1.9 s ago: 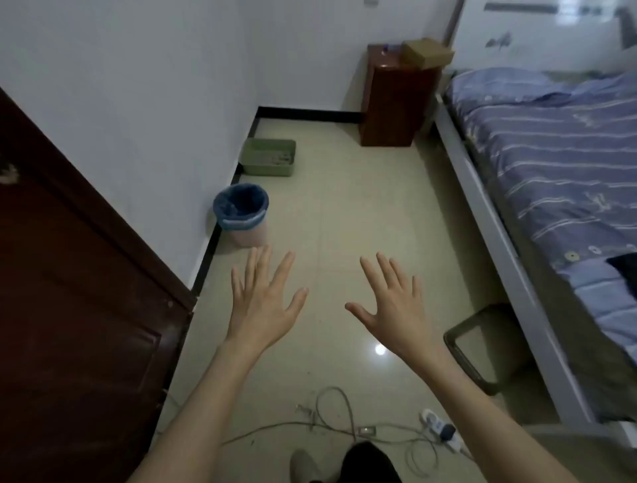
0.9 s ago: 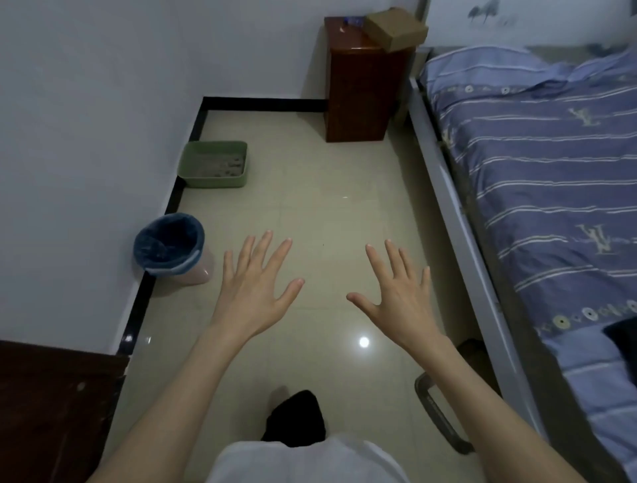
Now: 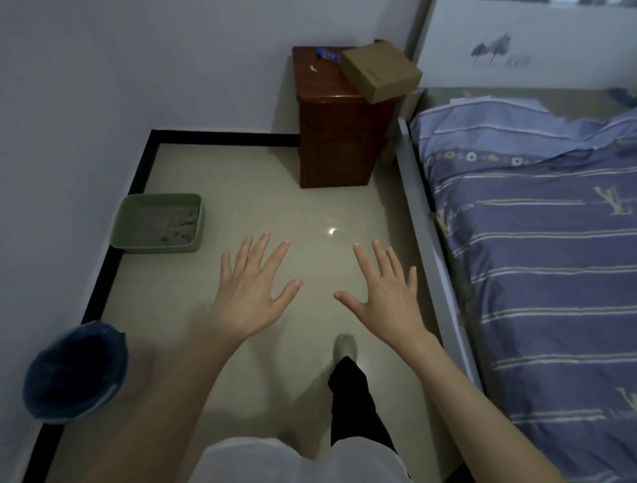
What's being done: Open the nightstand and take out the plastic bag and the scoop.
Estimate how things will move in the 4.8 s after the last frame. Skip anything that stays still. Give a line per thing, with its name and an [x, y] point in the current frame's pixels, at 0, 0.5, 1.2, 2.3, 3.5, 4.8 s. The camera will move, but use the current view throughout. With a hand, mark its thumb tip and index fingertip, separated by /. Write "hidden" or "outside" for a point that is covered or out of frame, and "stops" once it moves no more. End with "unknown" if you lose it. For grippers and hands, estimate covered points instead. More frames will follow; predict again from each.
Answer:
red-brown wooden nightstand door: [339, 158] [339, 158] [339, 158] [338, 156] [339, 163] [360, 191]
left hand: [298, 280]/[285, 236] [338, 132]/[318, 113] [294, 86]/[286, 83] [315, 136]/[304, 122] [306, 138]/[306, 134] [325, 116]/[328, 98]
right hand: [336, 288]/[358, 238] [364, 148]/[374, 113] [324, 91]/[332, 73] [325, 116]/[326, 92] [318, 141]/[318, 139] [348, 164]/[350, 151]

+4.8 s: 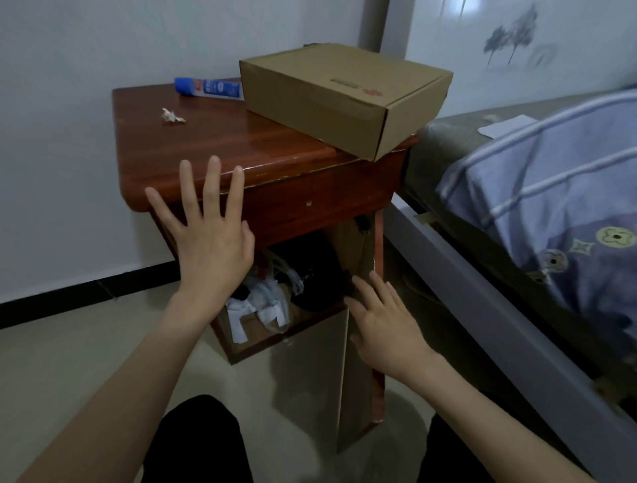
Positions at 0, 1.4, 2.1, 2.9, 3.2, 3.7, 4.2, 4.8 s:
red-brown wooden nightstand door: [363, 344] [451, 310] [437, 301] [437, 301] [437, 301] [437, 301] [437, 301] hidden
clear plastic bag with red print: [271, 279] [271, 279] [271, 279] [260, 286] [251, 285] [268, 311] [288, 379] outside
light blue plastic scoop: hidden hidden hidden hidden [259, 284] [275, 293] [293, 371] outside
left hand: [239, 221]/[233, 168] [241, 224]/[235, 169] [273, 319]/[277, 300] [267, 299]/[256, 303] [239, 307]/[223, 295] [255, 311]/[260, 317] [241, 377]/[239, 390] outside
right hand: [349, 331]/[338, 289] [412, 280]/[439, 244] [308, 303]/[310, 277] [290, 309]/[278, 307] [267, 299]/[264, 304] [296, 311]/[289, 312] [319, 342]/[319, 358] [133, 431]/[172, 433]

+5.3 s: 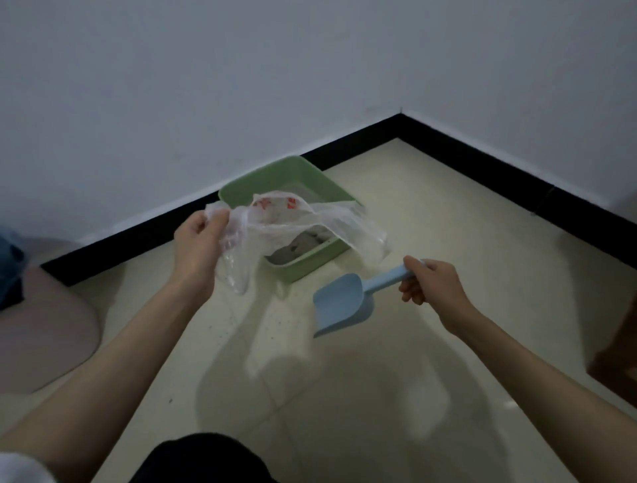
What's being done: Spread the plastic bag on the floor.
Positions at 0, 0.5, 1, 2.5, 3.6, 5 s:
clear plastic bag with red print: [289, 221] [116, 223] [114, 251] [146, 233] [125, 259] [118, 260]
light blue plastic scoop: [346, 301] [221, 266] [223, 251] [198, 243] stops
left hand: [229, 212]/[229, 222] [110, 241]/[108, 239] [142, 296]/[144, 293] [150, 269]/[148, 272] [95, 287]/[92, 291] [77, 301]/[92, 298]
right hand: [405, 261]/[400, 278] [257, 254]/[251, 259] [240, 276]/[234, 273] [203, 232]/[196, 232] [207, 235]/[212, 231] [205, 247]/[200, 249]

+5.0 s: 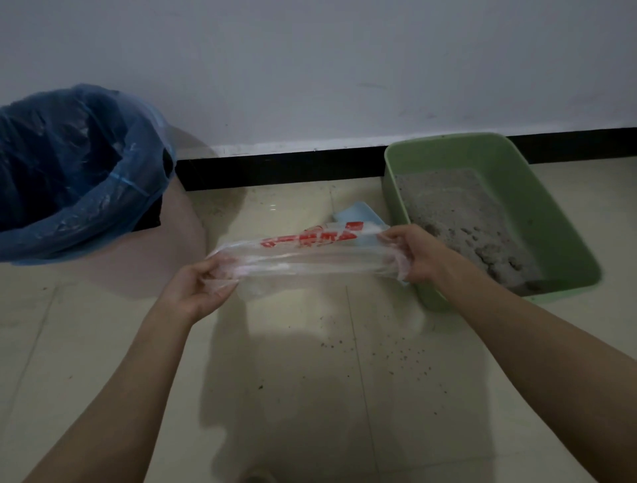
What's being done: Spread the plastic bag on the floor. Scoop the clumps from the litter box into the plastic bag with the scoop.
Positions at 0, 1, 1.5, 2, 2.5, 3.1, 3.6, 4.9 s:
clear plastic bag with red print: [309, 254] [307, 269] [308, 262] [300, 273] [307, 264] [304, 265] [352, 265] [329, 263]
light blue plastic scoop: [360, 219] [360, 219] [360, 219] [360, 219] [360, 224] [360, 193] [460, 182] [472, 219]
left hand: [223, 264]/[229, 249] [246, 254]/[247, 270] [275, 277]/[290, 266] [285, 308]/[283, 262] [281, 266]/[290, 233] [264, 234]/[264, 232] [318, 242]/[320, 211] [420, 231]/[403, 202]
right hand: [376, 238]/[371, 240] [351, 235]/[369, 247] [335, 251]/[328, 232] [316, 291]/[312, 252] [379, 252]/[381, 243] [373, 231]/[370, 230] [489, 198]/[493, 218] [497, 207]/[516, 219]

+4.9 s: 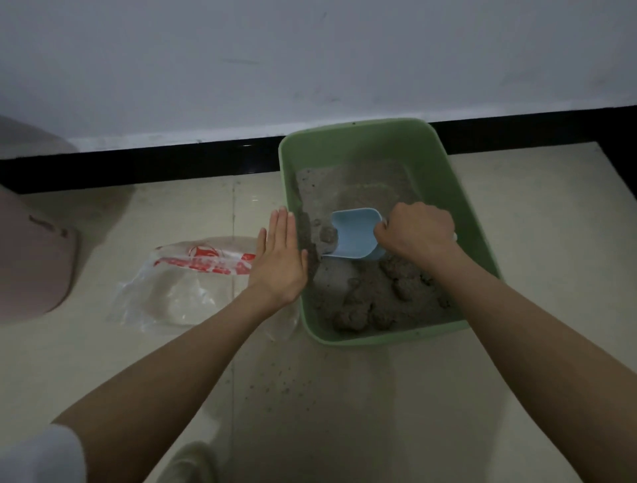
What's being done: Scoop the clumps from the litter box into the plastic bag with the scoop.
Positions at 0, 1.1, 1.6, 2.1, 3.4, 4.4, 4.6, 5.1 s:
clear plastic bag with red print: [199, 284] [199, 284] [199, 284] [199, 284] [211, 279] [201, 259] stops
light blue plastic scoop: [356, 234] [360, 207] [338, 202] [352, 192] [237, 271] [406, 230] [462, 257] [448, 283]
small gray litter clump: [327, 235] [334, 217] [317, 211] [369, 208] [272, 280] [207, 254] stops
left hand: [303, 246]/[286, 210] [295, 237]/[289, 224] [296, 241]/[289, 224] [295, 239]/[290, 226] [187, 228]/[194, 224] [294, 260]/[288, 228] [319, 261]/[297, 220] [314, 259]/[286, 218]
right hand: [389, 218]/[404, 235] [395, 200]/[399, 205] [370, 190]/[373, 193] [388, 197]/[383, 211] [267, 270]/[271, 289] [449, 232]/[456, 256] [519, 261]/[524, 268] [494, 280]/[499, 284]

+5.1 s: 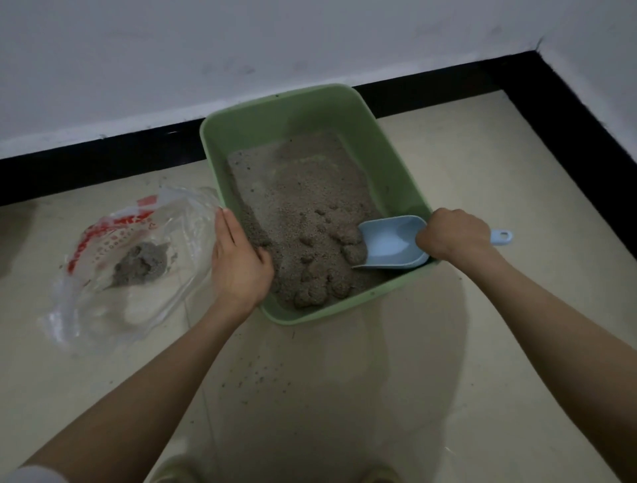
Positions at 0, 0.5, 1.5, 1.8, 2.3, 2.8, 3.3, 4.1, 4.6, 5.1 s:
light blue plastic scoop: [394, 242] [389, 229] [371, 204] [376, 195] [356, 189] [322, 191] [317, 188] [300, 177] [270, 167] [268, 162]
cluster of large gray litter clumps: [350, 244] [349, 231] [340, 218] [335, 209] [327, 207] [301, 208] [291, 200] [286, 186] [253, 171] [253, 159]
right hand: [433, 230]/[438, 233] [428, 212]/[431, 221] [400, 179]/[407, 182] [418, 175]/[420, 183] [386, 161]/[393, 163] [346, 161]/[353, 167] [345, 162]/[352, 173] [334, 164]/[338, 173] [301, 157]/[308, 159] [302, 155]/[307, 168]

